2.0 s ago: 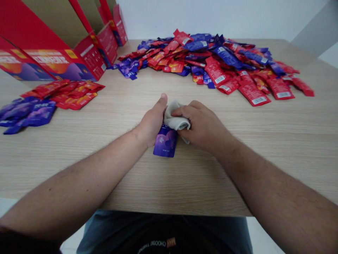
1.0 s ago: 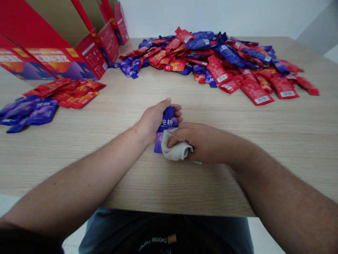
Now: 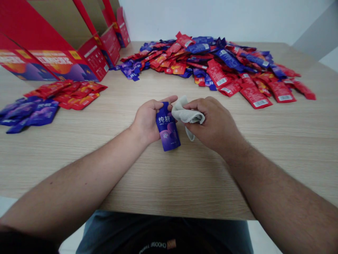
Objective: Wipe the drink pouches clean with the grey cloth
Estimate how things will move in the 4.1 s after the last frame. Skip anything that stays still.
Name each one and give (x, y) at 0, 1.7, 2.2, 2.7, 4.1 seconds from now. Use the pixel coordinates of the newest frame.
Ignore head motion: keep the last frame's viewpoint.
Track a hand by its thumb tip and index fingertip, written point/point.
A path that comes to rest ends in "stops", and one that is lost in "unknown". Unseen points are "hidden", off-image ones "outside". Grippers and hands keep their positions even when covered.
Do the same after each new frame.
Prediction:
purple drink pouch: (167, 128) (174, 125) (169, 138) (168, 129) (170, 115)
grey cloth: (186, 114) (189, 121) (179, 126) (175, 136) (177, 131)
left hand: (165, 104)/(176, 97) (180, 103)/(185, 113) (168, 92)/(179, 112) (170, 93)/(184, 111) (166, 97)/(181, 107)
right hand: (186, 121)/(182, 112) (182, 118)/(186, 115) (181, 135)/(173, 126) (178, 143)/(171, 134) (177, 142)/(170, 132)

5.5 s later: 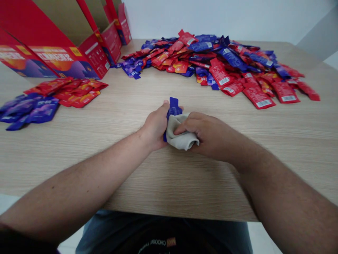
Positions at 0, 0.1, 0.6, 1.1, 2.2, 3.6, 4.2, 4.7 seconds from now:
purple drink pouch: (172, 114) (170, 120) (171, 116) (173, 136) (169, 122) (174, 118) (172, 138) (174, 134)
grey cloth: (181, 134) (181, 125) (177, 130) (181, 124) (184, 121) (178, 136) (180, 126) (187, 116)
left hand: (167, 100)/(182, 108) (167, 100)/(183, 107) (167, 100)/(184, 107) (173, 102)/(189, 108) (169, 103)/(182, 105) (174, 106)/(188, 107) (170, 94)/(192, 109) (172, 94)/(195, 110)
right hand: (182, 144)/(173, 137) (183, 137)/(175, 127) (180, 141)/(172, 131) (183, 135)/(174, 123) (187, 131)/(179, 124) (181, 143)/(174, 136) (183, 134)/(176, 123) (187, 127)/(180, 116)

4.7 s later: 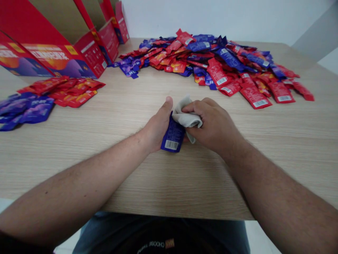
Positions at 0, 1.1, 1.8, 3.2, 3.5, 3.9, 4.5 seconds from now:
purple drink pouch: (173, 134) (175, 117) (174, 136) (170, 139) (172, 134) (173, 126) (169, 126)
grey cloth: (185, 116) (176, 144) (185, 118) (182, 132) (182, 123) (196, 111) (183, 129)
left hand: (170, 94)/(193, 110) (168, 92)/(189, 109) (171, 95)/(191, 115) (177, 100)/(186, 114) (172, 103)/(177, 108) (171, 104)/(181, 107) (171, 107)/(181, 108)
right hand: (186, 127)/(179, 116) (179, 153)/(172, 147) (188, 125)/(181, 115) (182, 142)/(174, 134) (185, 131)/(178, 121) (193, 119)/(188, 110) (185, 137)/(179, 132)

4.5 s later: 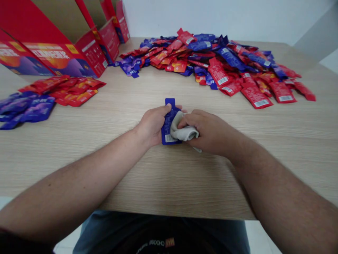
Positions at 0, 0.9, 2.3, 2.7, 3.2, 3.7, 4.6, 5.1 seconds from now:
purple drink pouch: (169, 125) (167, 123) (172, 136) (173, 130) (167, 120) (170, 122) (179, 118) (176, 114)
grey cloth: (183, 128) (178, 125) (180, 125) (189, 113) (181, 138) (191, 110) (192, 108) (182, 120)
left hand: (171, 106)/(181, 107) (170, 104)/(181, 105) (170, 96)/(190, 107) (170, 96)/(188, 111) (161, 90)/(176, 102) (170, 103)/(178, 106) (176, 101)/(192, 107) (174, 100)/(188, 106)
right hand: (185, 136)/(179, 132) (179, 137)/(172, 129) (183, 133)/(175, 123) (189, 120)/(185, 114) (183, 145)/(177, 144) (186, 113)/(187, 109) (189, 115)/(188, 108) (184, 130)/(177, 121)

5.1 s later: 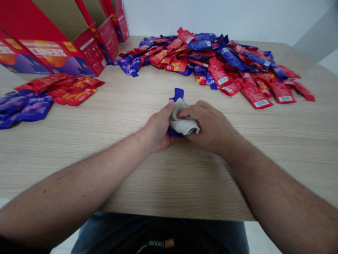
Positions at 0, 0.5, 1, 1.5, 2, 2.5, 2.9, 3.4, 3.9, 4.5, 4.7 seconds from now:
purple drink pouch: (176, 114) (174, 111) (174, 117) (181, 121) (176, 130) (175, 111) (172, 119) (176, 120) stops
grey cloth: (183, 120) (188, 117) (182, 122) (201, 100) (187, 116) (178, 127) (186, 121) (192, 109) (184, 113) (195, 105) (212, 98)
left hand: (174, 100)/(189, 106) (173, 98)/(189, 103) (173, 99)/(189, 107) (177, 95)/(195, 115) (175, 97)/(195, 115) (168, 93)/(192, 107) (167, 92)/(191, 106) (168, 92)/(192, 112) (169, 94)/(193, 111) (170, 93)/(192, 114) (178, 104)/(189, 115)
right hand: (185, 131)/(178, 121) (190, 126)/(184, 118) (185, 131)/(179, 122) (195, 107)/(194, 102) (190, 122)/(184, 112) (180, 138)/(172, 129) (189, 127)/(182, 117) (192, 118)/(186, 111) (187, 124)/(180, 113) (195, 110)/(191, 105) (207, 98)/(208, 97)

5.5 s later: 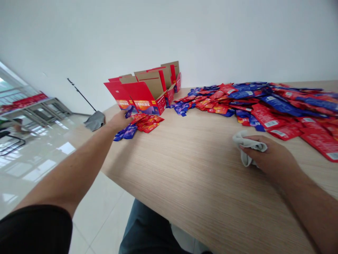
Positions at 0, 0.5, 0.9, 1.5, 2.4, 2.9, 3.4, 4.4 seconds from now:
grey cloth: (247, 145) (249, 146) (242, 144) (229, 147) (229, 159) stops
heap of red and purple pouches: (252, 104) (252, 104) (252, 104) (252, 104) (248, 99) (248, 100) (248, 101) (245, 103)
left hand: (136, 120)/(133, 114) (129, 116)/(127, 111) (179, 131)/(180, 127) (192, 136)/(194, 130) (205, 95)/(200, 87) (209, 100)/(202, 97) (210, 102)/(204, 99) (213, 101)/(207, 99)
right hand: (240, 142)/(242, 144) (242, 144)/(241, 142) (239, 144)/(238, 142) (232, 151)/(228, 140) (245, 96)/(247, 89) (237, 100)/(240, 96) unknown

